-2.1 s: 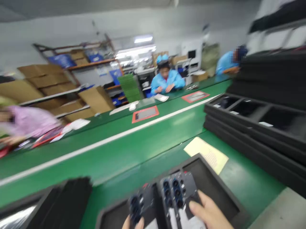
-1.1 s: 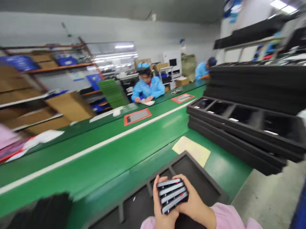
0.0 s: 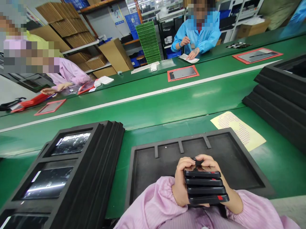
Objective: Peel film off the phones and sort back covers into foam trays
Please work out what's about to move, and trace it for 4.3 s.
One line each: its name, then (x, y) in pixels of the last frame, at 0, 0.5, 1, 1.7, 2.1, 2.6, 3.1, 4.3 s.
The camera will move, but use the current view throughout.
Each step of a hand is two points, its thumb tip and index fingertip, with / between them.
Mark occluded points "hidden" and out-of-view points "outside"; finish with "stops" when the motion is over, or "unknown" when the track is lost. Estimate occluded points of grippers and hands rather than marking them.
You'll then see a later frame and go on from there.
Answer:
black smartphone with film: (202, 172) (200, 173) (198, 165) (193, 172) (196, 173) (202, 176) (212, 181) (217, 196)
black smartphone with film: (204, 183) (203, 185) (203, 164) (197, 171) (199, 172) (204, 173) (210, 175) (214, 190)
black smartphone with film: (206, 191) (205, 194) (208, 163) (200, 170) (202, 171) (205, 171) (208, 170) (212, 184)
black smartphone with film: (208, 199) (207, 202) (212, 162) (203, 170) (205, 171) (205, 164) (207, 162) (208, 170)
left hand: (209, 210)/(191, 166) (193, 176)/(189, 167) (191, 143)/(194, 141) (194, 138)/(194, 133) (195, 139)/(198, 138) (185, 137)/(195, 139) (210, 188)/(200, 159) (205, 182)/(202, 170)
right hand: (200, 181)/(202, 167) (199, 175)/(198, 163) (207, 181)/(200, 151) (204, 167)/(197, 155) (209, 165)/(198, 153) (213, 175)/(202, 175) (212, 191)/(209, 161) (222, 206)/(213, 173)

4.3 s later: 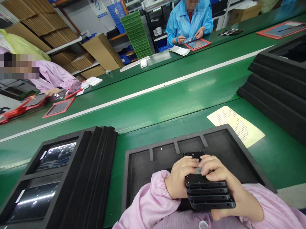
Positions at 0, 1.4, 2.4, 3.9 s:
black smartphone with film: (212, 205) (212, 199) hidden (194, 175)
black smartphone with film: (209, 198) (209, 192) hidden (199, 173)
black smartphone with film: (207, 191) (207, 186) hidden (204, 172)
black smartphone with film: (203, 175) (202, 174) (211, 174) (209, 171)
left hand: (200, 187)/(197, 174) (205, 191)/(198, 171) (200, 181)/(209, 175) (188, 153)/(189, 139)
right hand: (217, 220)/(207, 180) (215, 212)/(207, 176) (270, 183)/(228, 171) (194, 149)/(187, 140)

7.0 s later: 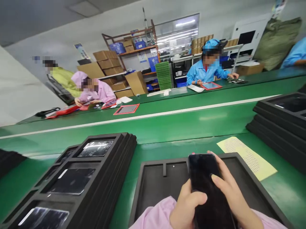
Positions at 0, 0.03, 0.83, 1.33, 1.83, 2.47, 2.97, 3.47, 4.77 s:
black smartphone with film: (208, 194) (208, 194) (209, 193) (205, 199) (199, 191) (238, 188) (228, 176) stops
black smartphone with film: hidden hidden hidden hidden hidden (200, 196) (212, 196) (201, 192) (212, 193)
left hand: (206, 199)/(208, 181) (205, 201)/(208, 182) (202, 211)/(203, 190) (192, 177)/(198, 178) (188, 171)/(192, 174) (196, 189)/(195, 179) (210, 208)/(209, 188) (198, 186)/(198, 177) (184, 188)/(183, 176)

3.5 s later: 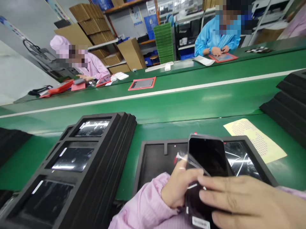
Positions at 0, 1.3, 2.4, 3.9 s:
black smartphone with film: (208, 178) (214, 173) hidden (205, 183)
black smartphone with film: hidden (190, 177) (201, 179) (185, 171)
black smartphone with film: hidden (175, 149) (184, 146) (164, 165)
left hand: (206, 173)/(204, 161) (188, 171)/(187, 159) (191, 156)/(194, 156) (166, 155)/(166, 152)

